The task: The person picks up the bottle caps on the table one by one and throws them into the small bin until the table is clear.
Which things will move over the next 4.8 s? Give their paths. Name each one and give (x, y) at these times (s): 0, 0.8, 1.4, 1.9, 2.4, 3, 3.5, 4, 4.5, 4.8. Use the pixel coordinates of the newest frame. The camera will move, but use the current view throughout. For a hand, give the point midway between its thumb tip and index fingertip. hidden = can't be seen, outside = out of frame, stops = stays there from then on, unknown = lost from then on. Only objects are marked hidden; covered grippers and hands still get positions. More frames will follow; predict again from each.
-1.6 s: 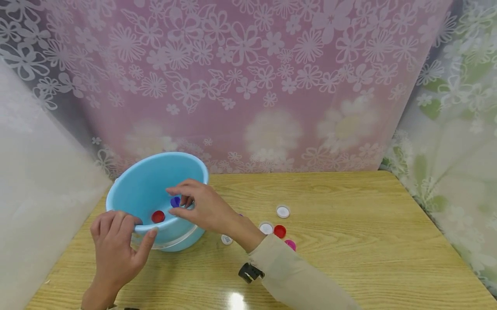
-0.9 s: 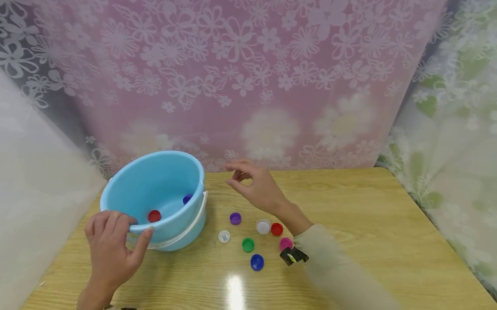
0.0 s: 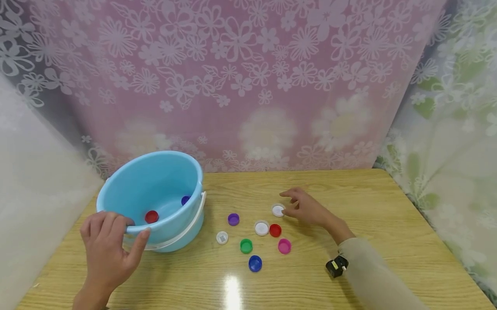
white bottle cap: (278, 210) (280, 210) (281, 210) (274, 188) (258, 173) (215, 170) (192, 185) (179, 195) (173, 196) (174, 197)
right hand: (286, 203) (283, 210) (283, 209) (276, 186) (262, 173) (220, 170) (196, 185) (184, 195) (177, 196) (178, 198)

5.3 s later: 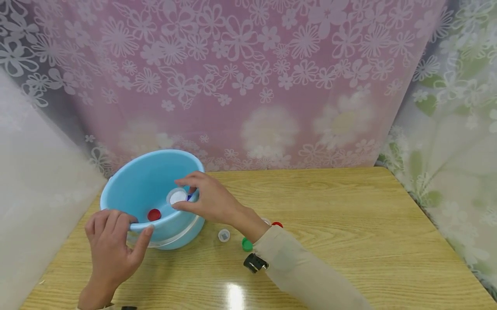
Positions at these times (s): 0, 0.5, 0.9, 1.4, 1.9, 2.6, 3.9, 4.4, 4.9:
red bottle cap: (277, 225) (277, 225) (277, 225) (277, 225) (277, 225) (275, 227) (277, 227) (280, 219) (276, 203)
right hand: (181, 195) (187, 192) (216, 183) (257, 194) (276, 223) (279, 227) (282, 229) (283, 221) (279, 205)

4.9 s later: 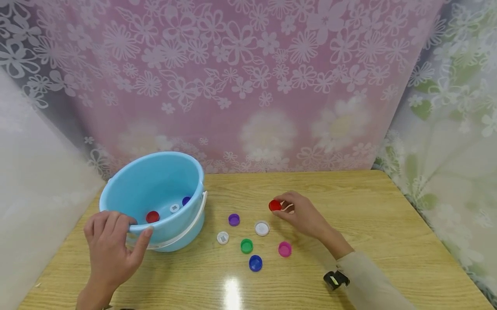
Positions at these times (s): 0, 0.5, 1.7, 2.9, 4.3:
red bottle cap: (275, 205) (262, 186) (190, 181) (186, 200) hidden
right hand: (278, 207) (266, 186) (195, 182) (195, 185) (286, 229)

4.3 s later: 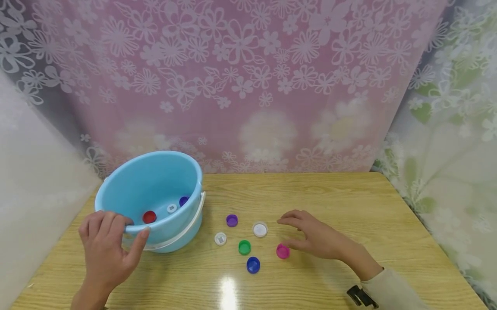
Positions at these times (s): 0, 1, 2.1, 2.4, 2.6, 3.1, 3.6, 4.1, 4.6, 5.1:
pink bottle cap: (283, 251) (283, 251) (283, 244) (276, 224) (269, 211) (248, 188) (220, 177) (196, 175) (190, 171) (190, 170)
right hand: (285, 231) (285, 251) (283, 243) (276, 223) (271, 210) (252, 188) (223, 176) (199, 174) (193, 171) (194, 170)

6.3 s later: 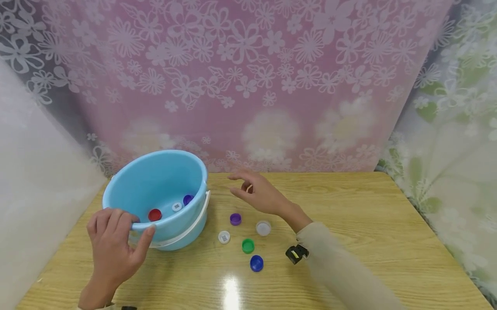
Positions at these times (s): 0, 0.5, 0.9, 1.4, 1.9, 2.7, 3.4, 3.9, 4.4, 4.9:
white bottle cap: (263, 227) (263, 227) (264, 227) (265, 227) (263, 222) (231, 165) (196, 159) (191, 163) (191, 163) hidden
right hand: (234, 184) (260, 218) (266, 228) (266, 228) (265, 220) (235, 165) (201, 159) (197, 162) (196, 163) (199, 166)

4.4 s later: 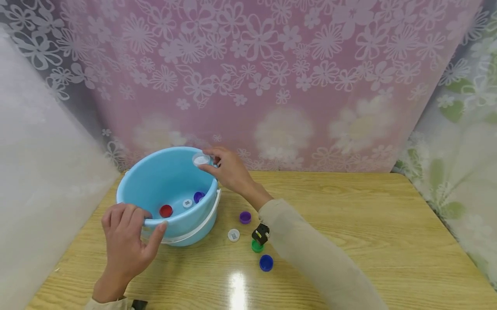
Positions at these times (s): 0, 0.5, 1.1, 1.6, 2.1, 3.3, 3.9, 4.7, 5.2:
green bottle cap: (257, 246) (257, 246) (257, 246) (257, 246) (262, 248) (257, 218) (218, 180) (200, 197) (200, 197)
right hand: (207, 160) (210, 163) (241, 169) (261, 219) (265, 248) (261, 218) (222, 181) (204, 198) (205, 198)

